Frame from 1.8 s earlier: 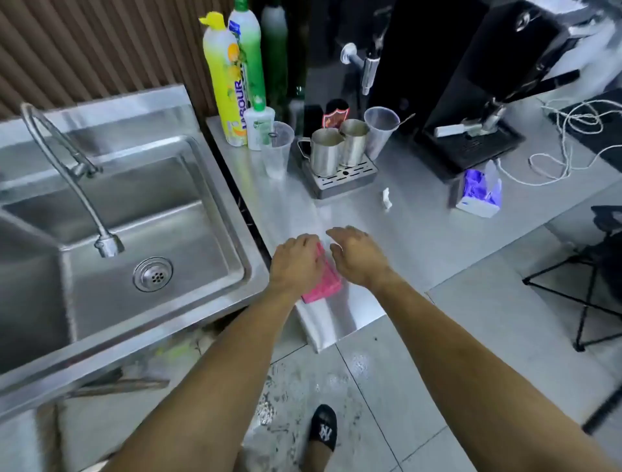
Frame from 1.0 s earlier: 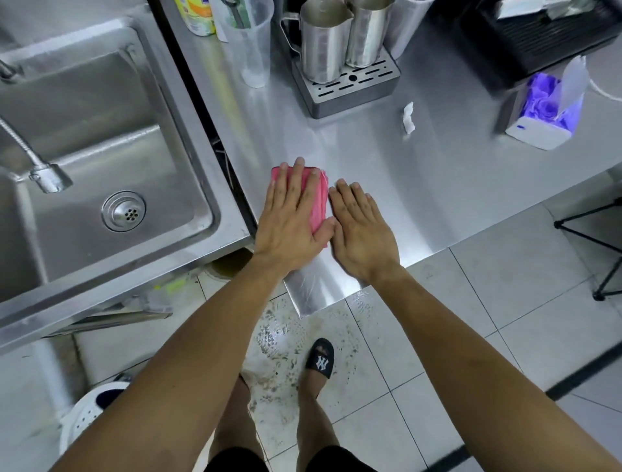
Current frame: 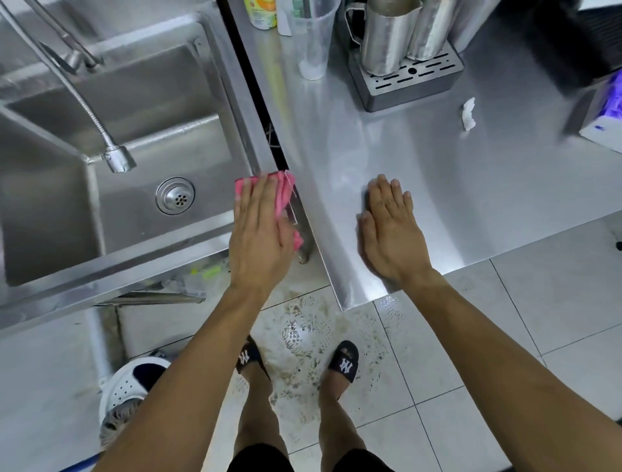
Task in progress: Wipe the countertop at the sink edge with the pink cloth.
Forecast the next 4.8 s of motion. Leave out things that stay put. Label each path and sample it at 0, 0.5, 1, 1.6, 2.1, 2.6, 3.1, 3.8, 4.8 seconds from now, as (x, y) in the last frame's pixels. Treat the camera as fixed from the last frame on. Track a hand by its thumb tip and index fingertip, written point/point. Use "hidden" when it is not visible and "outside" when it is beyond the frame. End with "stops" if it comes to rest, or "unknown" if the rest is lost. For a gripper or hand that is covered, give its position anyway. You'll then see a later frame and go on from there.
pink cloth: (268, 200) (218, 222) (217, 229) (196, 234) (240, 219) (196, 224) (136, 242) (108, 258) (7, 301)
left hand: (279, 214)/(267, 179) (230, 223)/(211, 200) (230, 238)/(221, 210) (210, 246)/(206, 217) (253, 235)/(251, 202) (214, 233)/(209, 209) (160, 244)/(153, 224) (135, 261)/(112, 238) (13, 296)/(1, 278)
right hand: (369, 212)/(376, 183) (303, 219)/(306, 191) (304, 220)/(307, 190) (304, 220)/(307, 190) (303, 221)/(305, 189) (238, 228)/(235, 196) (198, 237)/(204, 212) (175, 259)/(166, 234) (139, 279)/(119, 260)

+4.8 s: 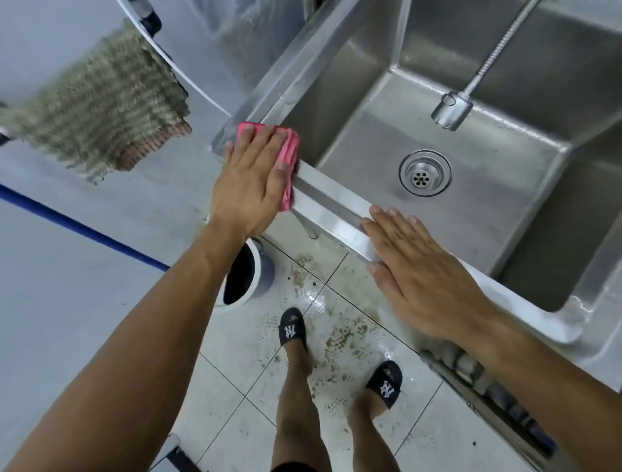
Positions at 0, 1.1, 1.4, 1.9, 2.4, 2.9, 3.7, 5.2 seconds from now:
pink cloth: (269, 158) (248, 125) (257, 113) (245, 129) (255, 114) (247, 120) (290, 73) (331, 20)
left hand: (278, 161)/(282, 133) (248, 137)/(258, 101) (260, 119)/(270, 87) (245, 141)/(260, 109) (256, 128)/(271, 94) (251, 135)/(263, 101) (289, 85)/(306, 58) (329, 29)/outside
right hand: (374, 262)/(372, 219) (279, 179)/(287, 150) (278, 178)/(288, 151) (276, 179)/(282, 159) (276, 181)/(283, 157) (277, 182)/(290, 158) (277, 178)/(288, 148) (266, 116)/(280, 82)

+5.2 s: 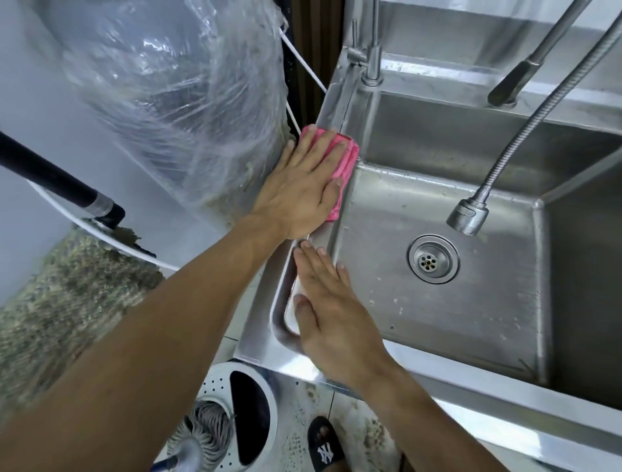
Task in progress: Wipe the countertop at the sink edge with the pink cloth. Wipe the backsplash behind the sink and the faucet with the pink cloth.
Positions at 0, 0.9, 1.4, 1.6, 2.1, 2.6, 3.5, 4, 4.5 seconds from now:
pink cloth: (329, 165) (319, 161) (334, 135) (330, 135) (336, 121) (345, 84) (344, 68) (345, 62) (341, 59)
left hand: (333, 176)/(337, 139) (316, 253)/(308, 214) (325, 225)/(315, 189) (328, 224)/(318, 187) (337, 196)/(326, 163) (340, 190)/(331, 163) (341, 159)/(335, 126) (338, 169)/(338, 131) (339, 169)/(338, 132)
right hand: (301, 295)/(301, 246) (308, 159)/(299, 124) (321, 144)/(311, 107) (329, 148)/(306, 125) (332, 137)/(320, 104) (342, 100)/(331, 70) (326, 76)/(330, 54) (321, 69)/(335, 41) (326, 71)/(334, 42)

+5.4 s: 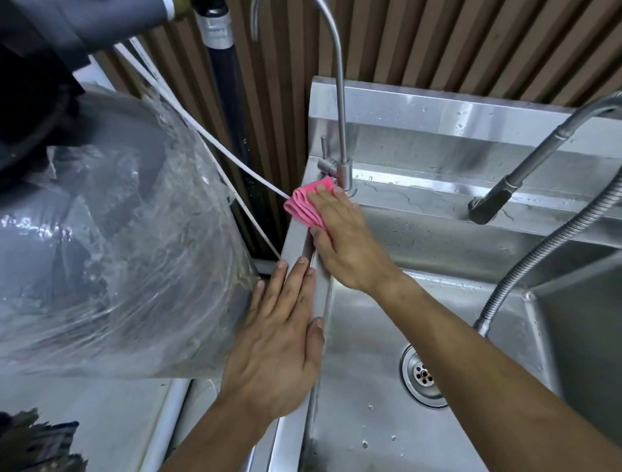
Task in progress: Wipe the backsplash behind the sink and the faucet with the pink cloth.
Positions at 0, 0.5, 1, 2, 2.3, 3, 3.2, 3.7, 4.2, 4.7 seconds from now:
pink cloth: (317, 202) (313, 199) (312, 198) (391, 121) (340, 113) (344, 128) (430, 110) (394, 109) (399, 102) (419, 119)
left hand: (314, 317)/(309, 269) (316, 318)/(310, 269) (318, 298)/(313, 247) (339, 237)/(331, 204) (339, 236)/(333, 200) (337, 236)/(330, 199) (340, 239)/(332, 205) (341, 239)/(334, 200) stops
right hand: (317, 224)/(314, 190) (295, 213)/(294, 176) (303, 210)/(300, 181) (383, 155)/(385, 110) (345, 140)/(313, 111) (348, 152)/(311, 130) (410, 133)/(429, 87) (377, 122)/(381, 80) (375, 104)/(384, 67) (398, 129)/(417, 83)

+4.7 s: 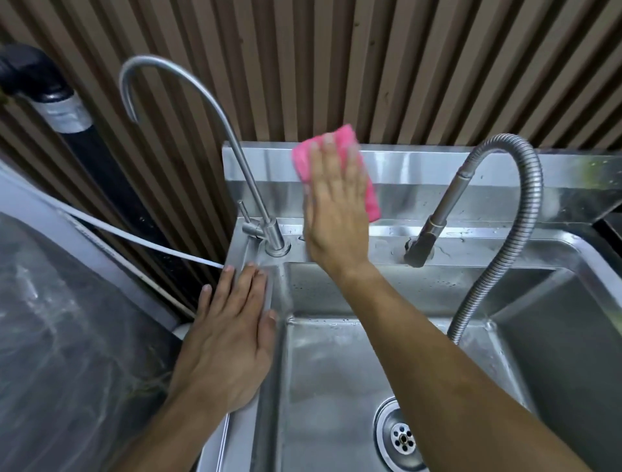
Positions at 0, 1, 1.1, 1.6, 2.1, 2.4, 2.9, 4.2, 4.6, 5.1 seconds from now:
pink cloth: (334, 172) (294, 172) (335, 169) (361, 171) (286, 215) (331, 223) (341, 238) (342, 231) (302, 231) (350, 229)
left hand: (268, 309)/(261, 263) (270, 312)/(262, 271) (270, 312)/(262, 275) (276, 295)/(265, 257) (274, 287)/(264, 245) (269, 287)/(255, 243) (266, 290)/(257, 249) (256, 293)/(250, 258) (256, 296)/(250, 261) (274, 295)/(262, 258)
right hand: (316, 184)/(325, 140) (282, 193)/(272, 156) (322, 181)/(334, 141) (336, 182)/(352, 143) (301, 225)/(291, 186) (335, 240)/(323, 200) (329, 251)/(326, 216) (328, 256)/(337, 222) (296, 254)/(302, 218) (341, 246)/(351, 220)

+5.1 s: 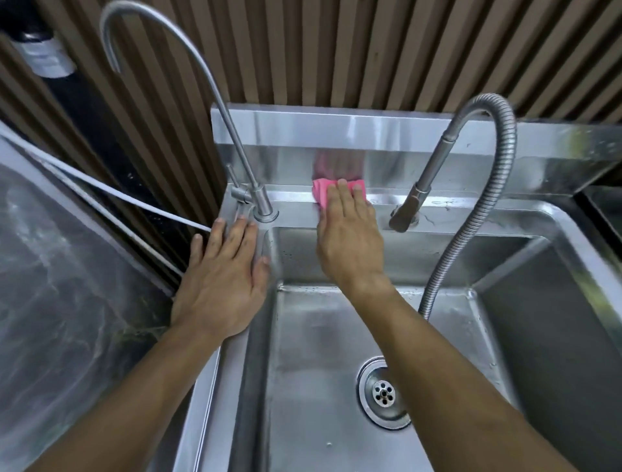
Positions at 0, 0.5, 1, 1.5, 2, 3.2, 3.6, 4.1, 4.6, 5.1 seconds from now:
pink cloth: (338, 196) (371, 204) (347, 201) (366, 196) (363, 200) (526, 162) (450, 128) (496, 134) (563, 121) (603, 161)
left hand: (262, 255)/(252, 222) (261, 253)/(256, 220) (262, 253)/(256, 222) (273, 263)/(283, 236) (326, 227)/(322, 194) (366, 217)/(363, 178) (354, 220)/(354, 193) stops
right hand: (330, 212)/(340, 188) (352, 216)/(381, 183) (338, 220)/(347, 195) (348, 210)/(369, 186) (350, 213)/(364, 191) (513, 186)/(534, 150) (440, 146)/(463, 99) (477, 141)/(500, 111) (560, 118)/(608, 126) (596, 166)/outside

